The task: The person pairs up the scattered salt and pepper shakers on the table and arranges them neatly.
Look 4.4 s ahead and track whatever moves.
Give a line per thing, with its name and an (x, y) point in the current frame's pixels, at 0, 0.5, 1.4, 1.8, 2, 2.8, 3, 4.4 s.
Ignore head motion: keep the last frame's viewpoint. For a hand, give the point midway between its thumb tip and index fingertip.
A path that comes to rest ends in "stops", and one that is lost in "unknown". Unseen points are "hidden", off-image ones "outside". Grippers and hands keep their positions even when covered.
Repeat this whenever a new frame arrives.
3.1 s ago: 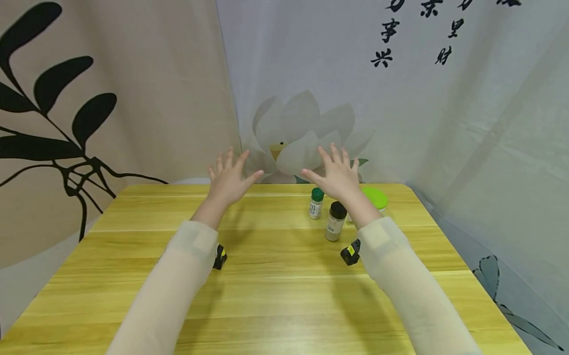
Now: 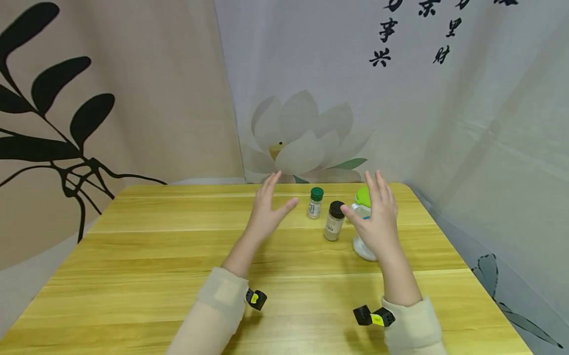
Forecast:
left hand: (284, 184) (297, 189) (308, 202) (315, 206) (317, 208) (324, 209) (326, 208) (335, 208)
right hand: (348, 188) (362, 194) (378, 208) (379, 215) (379, 216) (376, 221) (374, 223) (374, 229)

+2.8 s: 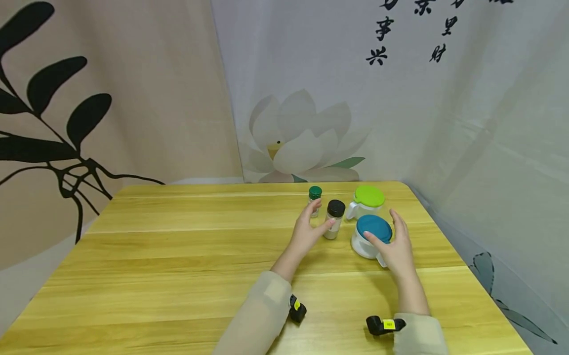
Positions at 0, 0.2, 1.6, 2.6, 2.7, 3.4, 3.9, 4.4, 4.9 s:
left hand: (322, 207) (324, 207) (332, 206) stops

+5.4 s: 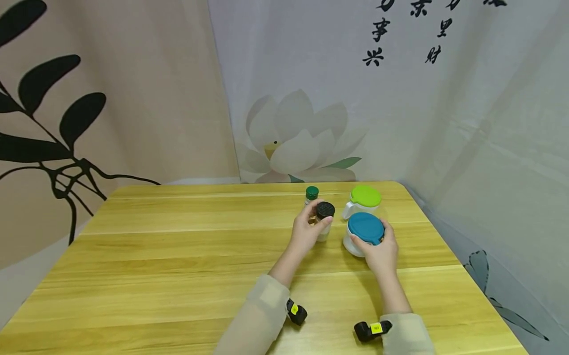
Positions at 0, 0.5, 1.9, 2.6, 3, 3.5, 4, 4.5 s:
black-capped spice shaker: (324, 221) (320, 222) (300, 223) (292, 223) (289, 224) (280, 225) (271, 228) (262, 231)
white seasoning jar with blue lid: (364, 235) (361, 234) (351, 234) (342, 235) (337, 235) (331, 237) (324, 236) (315, 236)
left hand: (323, 208) (319, 208) (298, 210) (290, 210) (286, 211) (276, 213) (267, 215) (258, 218)
right hand: (362, 226) (358, 226) (348, 225) unknown

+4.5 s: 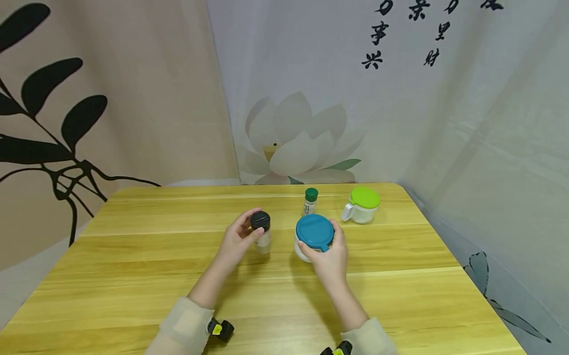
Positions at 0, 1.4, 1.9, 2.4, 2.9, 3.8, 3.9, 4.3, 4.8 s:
black-capped spice shaker: (261, 232) (239, 240) (232, 244) (224, 244) (219, 243) (211, 248) (210, 248) (206, 248) (201, 248)
white seasoning jar with blue lid: (315, 238) (291, 241) (282, 241) (277, 244) (270, 246) (256, 250) (255, 250) (252, 251) (248, 252)
left hand: (257, 219) (233, 229) (226, 232) (219, 230) (213, 230) (206, 233) (204, 233) (200, 234) (195, 234)
right hand: (310, 230) (286, 233) (278, 233) (272, 234) (264, 237) (251, 241) (250, 241) (246, 242) (241, 243)

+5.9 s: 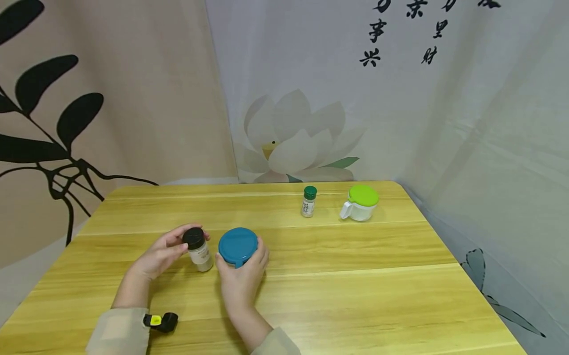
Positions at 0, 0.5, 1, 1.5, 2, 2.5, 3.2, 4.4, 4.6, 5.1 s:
right hand: (233, 243) (234, 244) (233, 246) (233, 246) (233, 247) (232, 246) (231, 244) (239, 237) (241, 234) (248, 227)

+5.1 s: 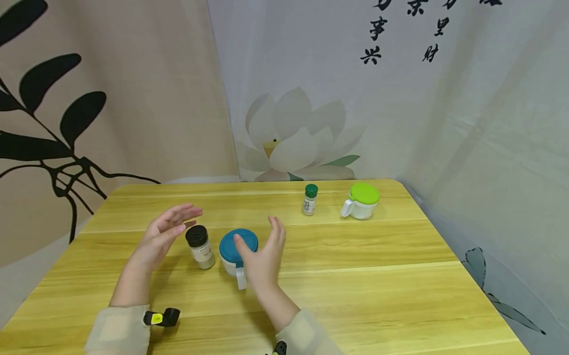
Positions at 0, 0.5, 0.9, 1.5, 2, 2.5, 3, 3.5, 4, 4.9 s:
left hand: (185, 215) (185, 211) (187, 208) (196, 208) (202, 207) (212, 207) (222, 207) (229, 203) (239, 199) (254, 192)
right hand: (248, 224) (252, 221) (257, 219) (267, 217) (269, 216) (280, 216) (293, 213) (299, 213) unknown

